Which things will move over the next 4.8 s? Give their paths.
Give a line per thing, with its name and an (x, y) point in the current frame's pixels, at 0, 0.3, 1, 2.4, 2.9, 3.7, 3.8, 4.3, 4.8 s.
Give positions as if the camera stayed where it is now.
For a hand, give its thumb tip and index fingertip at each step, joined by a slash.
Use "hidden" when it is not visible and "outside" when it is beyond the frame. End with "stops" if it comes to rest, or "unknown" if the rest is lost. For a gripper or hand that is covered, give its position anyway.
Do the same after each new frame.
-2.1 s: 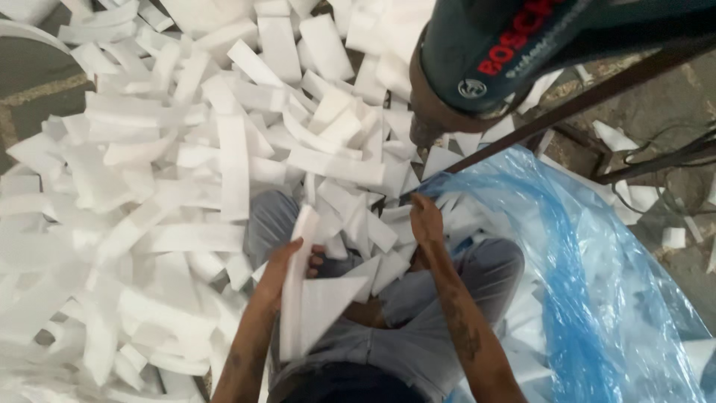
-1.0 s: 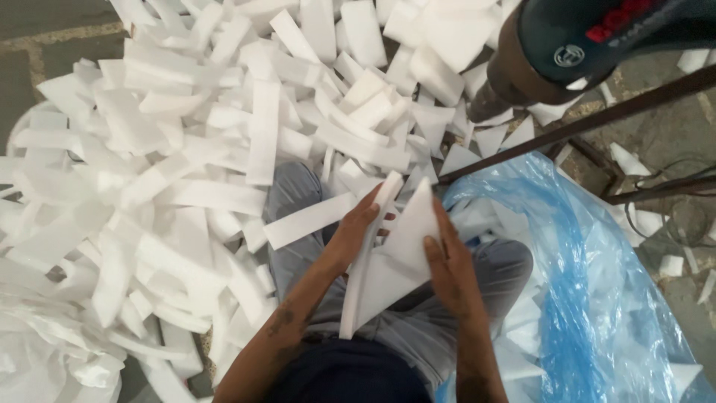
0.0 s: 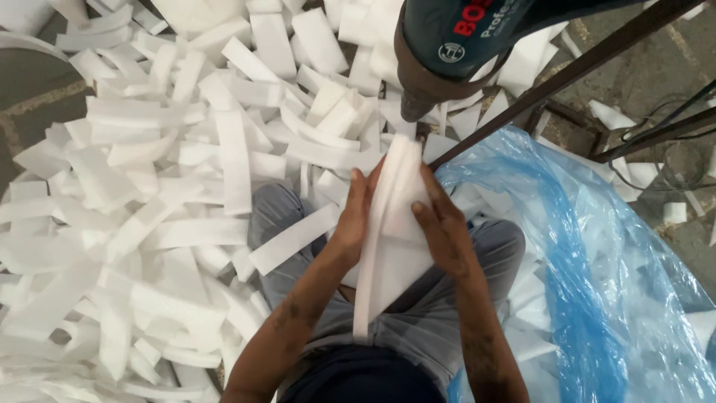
white foam strip with attached triangle: (377, 252) (382, 213) (367, 286) (416, 250) (402, 251) (390, 161) (391, 165) (388, 235) (381, 252)
white foam triangle: (406, 201) (413, 164) (391, 230) hidden hidden hidden hidden hidden hidden
left hand: (355, 168)/(394, 155) (345, 123)/(404, 111) (375, 238)/(375, 192) (391, 252)/(396, 226) (390, 247)/(399, 219) (375, 141)/(379, 113) (378, 149)/(382, 120) (375, 229)/(374, 205) (356, 249)/(367, 230)
right hand: (413, 202)/(425, 165) (422, 159)/(435, 121) (391, 242)/(402, 198) (448, 233)/(457, 196) (436, 229)/(429, 198) (431, 120)/(415, 98) (432, 126)/(419, 103) (451, 206)/(426, 180) (412, 228)/(421, 198)

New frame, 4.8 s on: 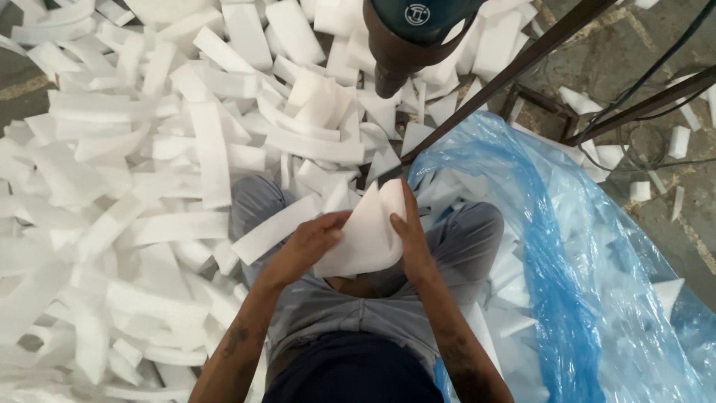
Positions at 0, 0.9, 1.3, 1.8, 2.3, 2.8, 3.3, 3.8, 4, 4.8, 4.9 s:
white foam strip with attached triangle: (364, 237) (379, 221) (371, 164) (379, 167) (367, 229) hidden hidden hidden hidden hidden hidden
white foam strip: (211, 156) (211, 156) (211, 156) (211, 156) (211, 156) (211, 156) (265, 171) (290, 254) (332, 273) (345, 289) (346, 285)
white foam triangle: hidden hidden hidden hidden hidden hidden hidden (531, 253) (466, 224) (376, 246) (375, 243)
left hand: (339, 235)/(349, 216) (362, 216)/(370, 184) (349, 150)/(355, 122) (360, 182)/(371, 148) (335, 202)/(322, 185) (236, 189)/(199, 174) (249, 210)/(203, 173) (237, 187)/(276, 175) (309, 192)/(338, 182) (347, 201)/(366, 187) (340, 195)/(367, 181)
right hand: (393, 212)/(401, 183) (413, 197)/(403, 170) (401, 130)/(389, 104) (399, 157)/(406, 125) (394, 226)/(386, 211) (608, 244)/(597, 217) (493, 256)/(530, 248) (538, 254)/(559, 260) (486, 247)/(497, 217) (381, 256)/(389, 216) (378, 254)/(389, 212)

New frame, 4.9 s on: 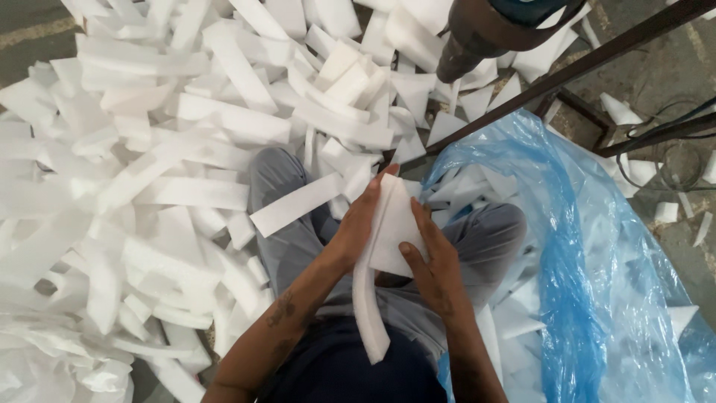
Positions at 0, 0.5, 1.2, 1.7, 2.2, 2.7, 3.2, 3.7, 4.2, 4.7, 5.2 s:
white foam strip: (365, 272) (396, 196) (364, 252) (328, 218) (318, 240) (344, 246) (364, 259) (367, 257) (394, 180) (371, 251) (415, 132)
white foam triangle: (397, 233) (426, 153) (397, 210) (361, 220) (352, 256) (372, 261) (388, 281) (392, 282) (418, 210) (396, 252) (388, 125)
white foam triangle: hidden hidden hidden hidden hidden (420, 210) (402, 224) (406, 224) (427, 144) (412, 194) (410, 182)
left hand: (371, 180)/(397, 169) (365, 81)/(435, 86) (368, 176)/(382, 146) (331, 167)/(336, 165) (324, 184)/(347, 190) (364, 184)/(375, 161) (379, 192)/(393, 164) (381, 184)/(397, 159) (362, 77)/(423, 66) (391, 196)/(402, 149) (400, 222)/(388, 202)
right hand: (400, 244)/(416, 203) (436, 154)/(448, 117) (395, 222)/(411, 182) (420, 228)/(400, 205) (500, 180)/(508, 163) (434, 218)/(447, 175) (411, 219)/(424, 185) (411, 224)/(426, 186) (439, 131)/(459, 95) (404, 213)/(422, 172) (431, 191)/(419, 181)

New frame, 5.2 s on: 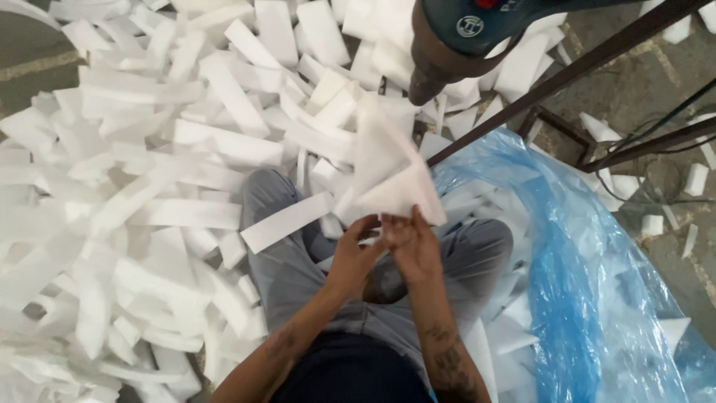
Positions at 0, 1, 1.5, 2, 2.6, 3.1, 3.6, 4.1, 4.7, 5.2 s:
white foam strip: (401, 151) (399, 239) (397, 232) (398, 145) (397, 229) (384, 207) (398, 233) (416, 237) (405, 231) (398, 152)
left hand: (387, 238)/(376, 219) (385, 238)/(390, 202) (384, 225)/(389, 193) (384, 132)/(387, 93) (391, 244)/(395, 202) (370, 208)/(361, 179) (361, 227)/(369, 198) (398, 256)/(410, 203) (391, 249)/(395, 196) (384, 166)/(386, 106)
right hand: (417, 208)/(406, 198) (432, 214)/(422, 180) (432, 200)/(413, 174) (450, 98)/(423, 69) (422, 208)/(420, 171) (392, 230)/(414, 194) (423, 230)/(437, 201) (450, 219)/(448, 185) (440, 204)/(424, 179) (436, 106)/(413, 85)

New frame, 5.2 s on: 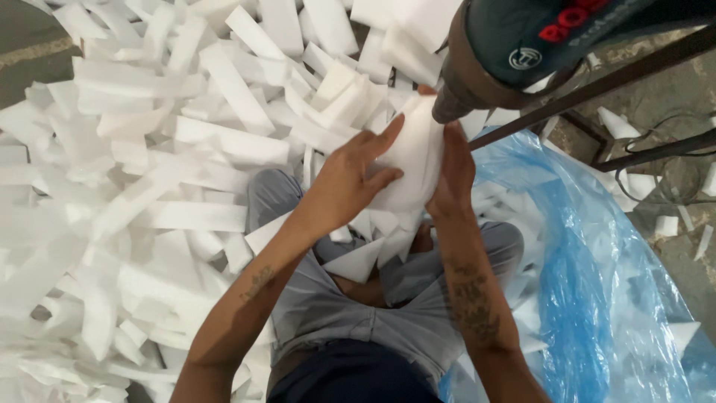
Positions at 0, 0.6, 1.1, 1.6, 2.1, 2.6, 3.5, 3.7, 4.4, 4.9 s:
white foam strip: (414, 162) (391, 226) (423, 229) hidden hidden hidden hidden hidden hidden hidden
white foam strip: (194, 216) (194, 216) (194, 216) (218, 220) (246, 224) (278, 228) (343, 299) (348, 298) (392, 222) (373, 257)
white foam triangle: hidden hidden hidden hidden hidden hidden (376, 243) (380, 244) (419, 172) (411, 206)
left hand: (399, 178)/(403, 114) (387, 245)/(385, 199) (334, 196)/(325, 175) (254, 210)/(213, 185) (244, 218)/(217, 187) (245, 134)/(292, 154) (348, 196)/(383, 206) (356, 194)/(386, 199) (364, 104)/(429, 118) (390, 161)/(412, 136)
right hand: (457, 114)/(431, 89) (407, 200)/(415, 172) (460, 248)/(460, 230) (516, 301)/(514, 285) (489, 231)/(497, 221) (543, 220)/(561, 217) (382, 262)/(389, 215) (385, 261)/(394, 214) (424, 183)/(438, 145) (404, 225)/(430, 176)

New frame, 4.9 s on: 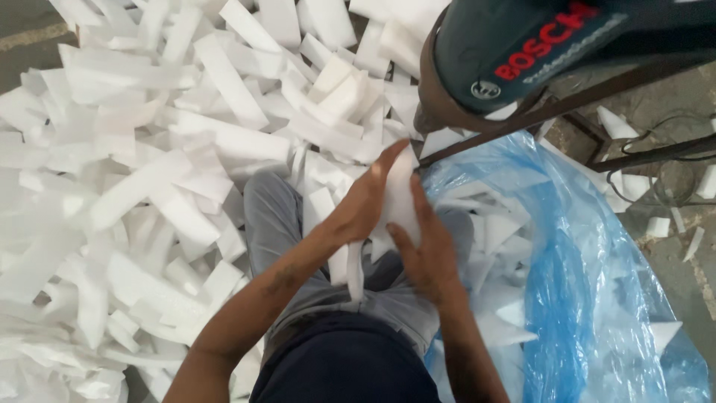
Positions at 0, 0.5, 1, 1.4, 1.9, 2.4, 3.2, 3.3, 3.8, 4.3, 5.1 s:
white foam strip: (357, 257) (371, 220) (317, 240) (332, 250) (350, 284) (356, 285) (382, 195) (383, 192) (353, 304) (413, 160) (421, 276)
white foam triangle: (398, 207) (379, 232) (343, 257) (356, 269) (378, 309) (379, 306) (405, 229) (406, 227) (371, 287) (389, 151) (426, 231)
white foam triangle: hidden hidden hidden (461, 228) (398, 250) (399, 247) (416, 170) (415, 172) (389, 238) (409, 207) (380, 256)
left hand: (376, 164)/(402, 138) (331, 182)/(340, 180) (311, 197)/(332, 203) (338, 204)/(350, 193) (370, 226)/(385, 199) (372, 227)/(388, 195) (346, 118)/(407, 102) (344, 116)/(406, 99) (366, 266)/(380, 187) (397, 261)/(377, 233) (375, 258)/(374, 219)
right hand: (391, 225)/(418, 178) (384, 250)/(380, 223) (484, 215)/(526, 223) (468, 226)/(479, 208) (403, 256)/(419, 217) (404, 248)/(418, 214) (428, 153)/(437, 123) (426, 151)/(430, 130) (392, 249)/(409, 212) (419, 224)/(419, 214) (453, 244)/(476, 198)

